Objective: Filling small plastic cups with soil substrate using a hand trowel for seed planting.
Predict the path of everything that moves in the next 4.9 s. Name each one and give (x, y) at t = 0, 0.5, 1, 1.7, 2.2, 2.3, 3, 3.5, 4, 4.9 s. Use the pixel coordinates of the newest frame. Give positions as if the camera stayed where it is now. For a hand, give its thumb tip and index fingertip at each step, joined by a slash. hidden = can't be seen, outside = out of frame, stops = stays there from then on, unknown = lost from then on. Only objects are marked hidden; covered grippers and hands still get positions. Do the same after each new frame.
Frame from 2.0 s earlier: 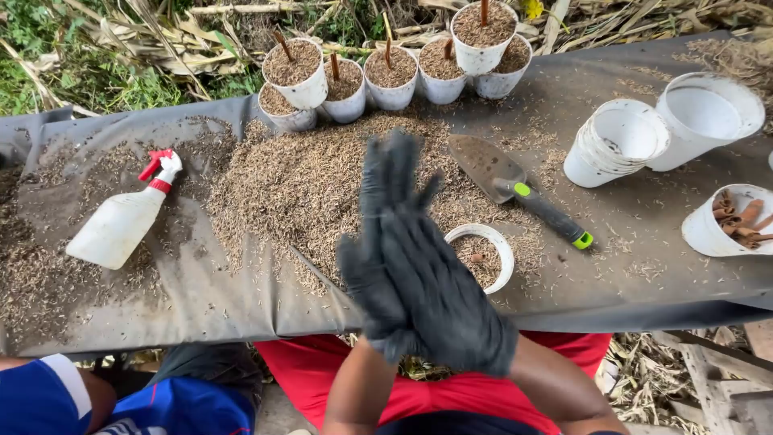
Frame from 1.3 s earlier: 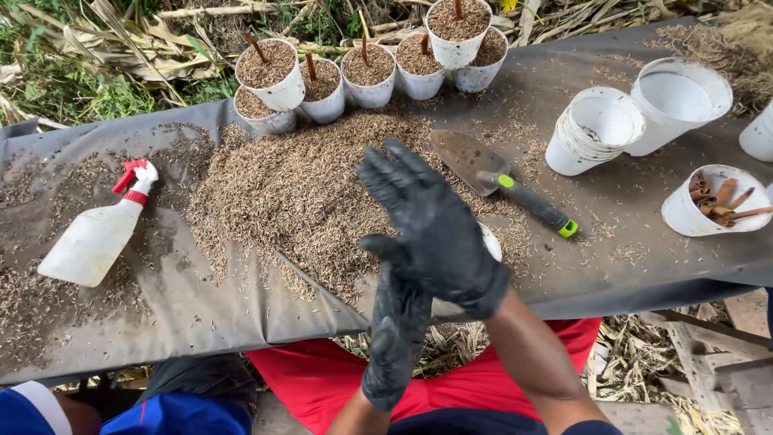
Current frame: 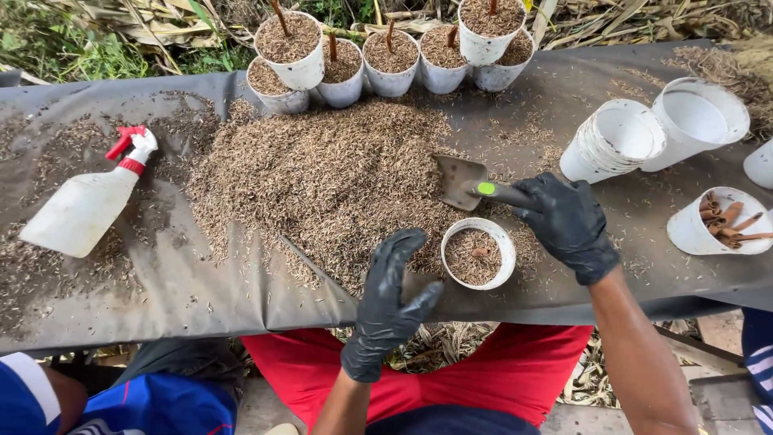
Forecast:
hand trowel with grey and green handle: (477, 187) (517, 185) (532, 188) (574, 217) (579, 229) (580, 224) (579, 222) (578, 220) (579, 224) (585, 225)
white plastic cup with substrate and a brown cutting: (477, 254) (477, 254) (477, 254) (488, 247) stops
left hand: (441, 278)/(427, 239) (460, 289)/(446, 226) (480, 293)/(462, 222) (501, 282)/(447, 202) (496, 279)/(447, 206) (500, 280)/(450, 205) (494, 274)/(455, 206) (488, 273)/(462, 210) (483, 273)/(463, 212) (489, 275)/(463, 211)
right hand: (515, 212)/(519, 191) (547, 214)/(552, 191) (571, 215)/(571, 193) (634, 238)/(632, 208) (647, 244)/(643, 214) (647, 239)/(644, 209) (645, 236)/(644, 203) (641, 232)/(642, 201) (646, 237)/(648, 209) (659, 239)/(653, 208)

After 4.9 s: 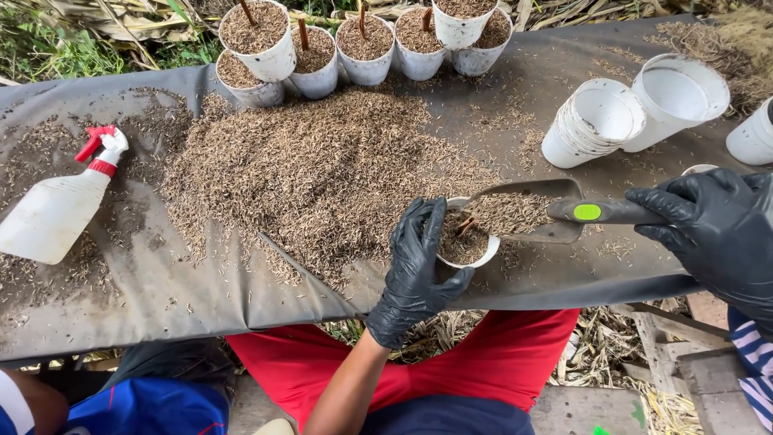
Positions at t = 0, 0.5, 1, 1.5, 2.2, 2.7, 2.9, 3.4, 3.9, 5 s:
hand trowel with grey and green handle: (568, 211) (565, 211) (554, 204) (574, 211) (566, 201) (565, 200) (561, 203) (575, 195) (473, 193) (556, 203)
white plastic cup with substrate and a brown cutting: (464, 236) (468, 237) (467, 237) (469, 237) (471, 237) (468, 236) (469, 237) (459, 245) (445, 257) (456, 218)
left hand: (470, 267)/(441, 203) (471, 266)/(439, 202) (469, 265)/(438, 204) (476, 267)/(441, 203) (475, 267)/(449, 204) (486, 267)/(446, 194) (481, 267)/(451, 197) (478, 274)/(440, 207) (474, 287)/(425, 217) (475, 240)/(430, 185)
right hand: (642, 222)/(635, 191) (642, 223)/(634, 193) (622, 213)/(621, 180) (656, 221)/(643, 186) (648, 208)/(632, 175) (640, 185)/(649, 203) (636, 193)/(656, 186) (629, 220)/(630, 170) (516, 207)/(520, 187) (618, 219)/(624, 193)

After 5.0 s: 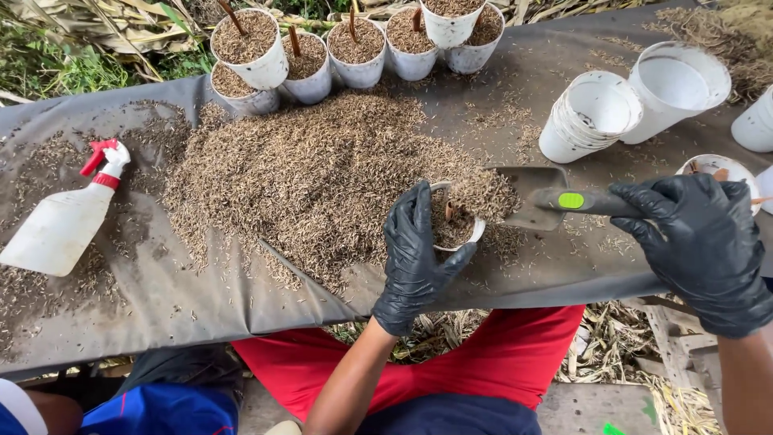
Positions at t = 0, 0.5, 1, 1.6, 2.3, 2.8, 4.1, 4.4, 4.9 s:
hand trowel with grey and green handle: (554, 199) (555, 204) (556, 202) (563, 200) (565, 200) (559, 199) (538, 189) (529, 191) (529, 190)
left hand: (471, 240)/(422, 187) (466, 248)/(427, 189) (468, 245)/(421, 189) (468, 244)/(416, 189) (461, 246)/(415, 185) (457, 248)/(415, 177) (458, 246)/(414, 183) stops
right hand: (617, 214)/(623, 187) (625, 219)/(622, 191) (629, 218)/(627, 188) (632, 212)/(632, 180) (641, 215)/(635, 182) (630, 216)/(625, 182) (606, 191)/(605, 173) (598, 192)/(612, 178) (600, 197)/(618, 184)

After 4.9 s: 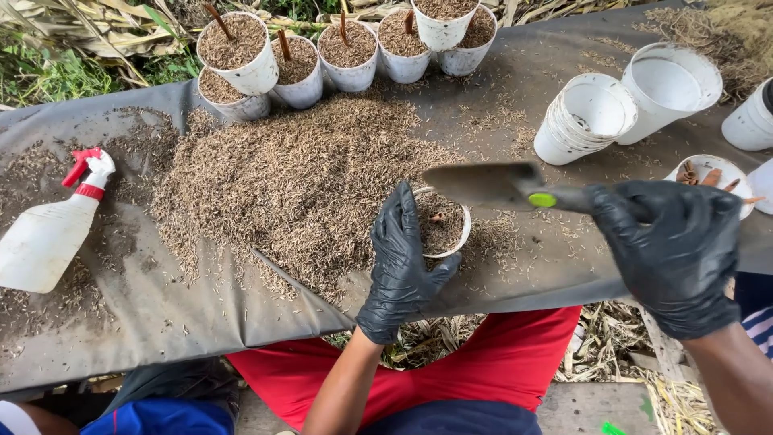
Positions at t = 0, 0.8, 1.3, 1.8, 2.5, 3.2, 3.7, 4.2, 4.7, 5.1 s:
hand trowel with grey and green handle: (527, 193) (467, 210) (563, 196) (550, 214) (538, 213) (554, 195) (463, 213) (574, 216) (556, 219) (536, 210)
white plastic cup with substrate and a brown cutting: (437, 224) (345, 224) (422, 218) (438, 217) (438, 219) (392, 214) (359, 222) (440, 223) stops
left hand: (461, 249)/(404, 190) (377, 243)/(288, 195) (460, 237)/(385, 188) (473, 232)/(405, 185) (466, 233)/(409, 186) (426, 231)/(359, 192) (396, 237)/(326, 193) (463, 245)/(416, 187) stops
right hand: (598, 200)/(616, 187) (507, 230)/(509, 210) (620, 225)/(628, 194) (622, 237)/(623, 207) (601, 236)/(600, 209) (597, 219)/(621, 207) (506, 230)/(509, 204) (635, 254)/(646, 223) (621, 250)/(625, 222) (610, 216)/(602, 215)

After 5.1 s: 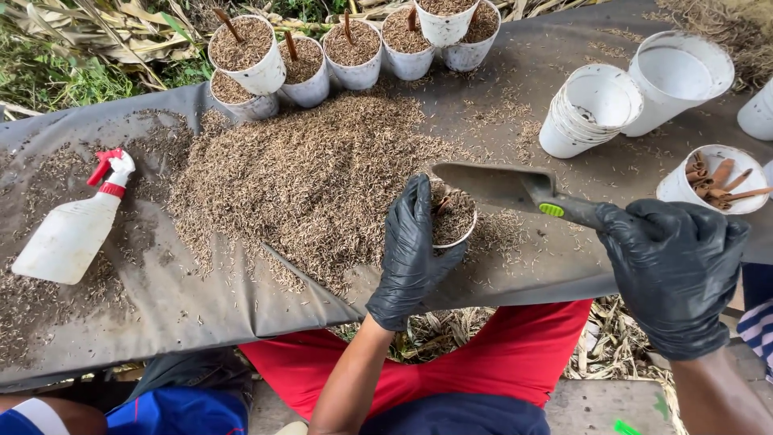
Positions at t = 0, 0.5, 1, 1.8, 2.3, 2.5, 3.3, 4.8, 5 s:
hand trowel with grey and green handle: (536, 202) (527, 207) (530, 206) (472, 211) (566, 198) (560, 202) (538, 209) stops
white plastic cup with substrate and a brown cutting: (446, 215) (439, 217) (441, 217) (349, 222) (442, 205) stops
left hand: (468, 233)/(420, 179) (463, 230)/(413, 180) (466, 239)/(412, 184) (381, 238)/(316, 194) (468, 224)/(424, 177) (470, 221)/(422, 175) (442, 240)/(404, 169) (445, 240)/(427, 177) (444, 236)/(423, 177)
right hand: (611, 207)/(602, 205) (590, 232)/(589, 205) (588, 235)/(595, 207) (515, 225)/(519, 202) (622, 231)/(623, 208) (622, 228)/(611, 209) (598, 234)/(594, 215) (603, 238)/(605, 212) (605, 235)/(607, 210)

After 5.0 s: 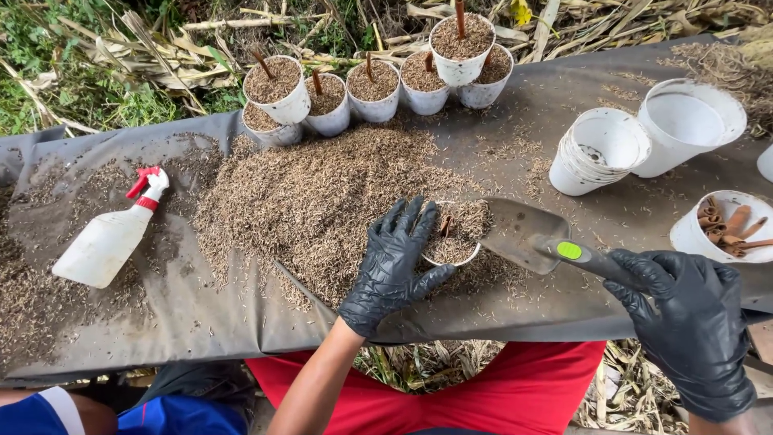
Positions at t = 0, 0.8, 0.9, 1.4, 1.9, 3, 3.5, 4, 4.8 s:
hand trowel with grey and green handle: (553, 245) (563, 248) (564, 249) (556, 239) (548, 232) (542, 242) (546, 234) (540, 241) (528, 246)
left hand: (452, 267)/(435, 207) (463, 268)/(436, 193) (465, 266)/(431, 191) (462, 268)/(424, 194) (470, 264)/(425, 197) (471, 268)/(427, 202) (471, 272)/(437, 199) (461, 272)/(434, 203) (463, 276)/(433, 208)
right hand: (616, 276)/(618, 250) (626, 281)/(617, 256) (627, 281)/(621, 256) (616, 265)/(606, 244) (612, 260)/(614, 234) (610, 271)/(584, 249) (610, 274)/(593, 248) (599, 274)/(576, 250) (588, 275)/(569, 254)

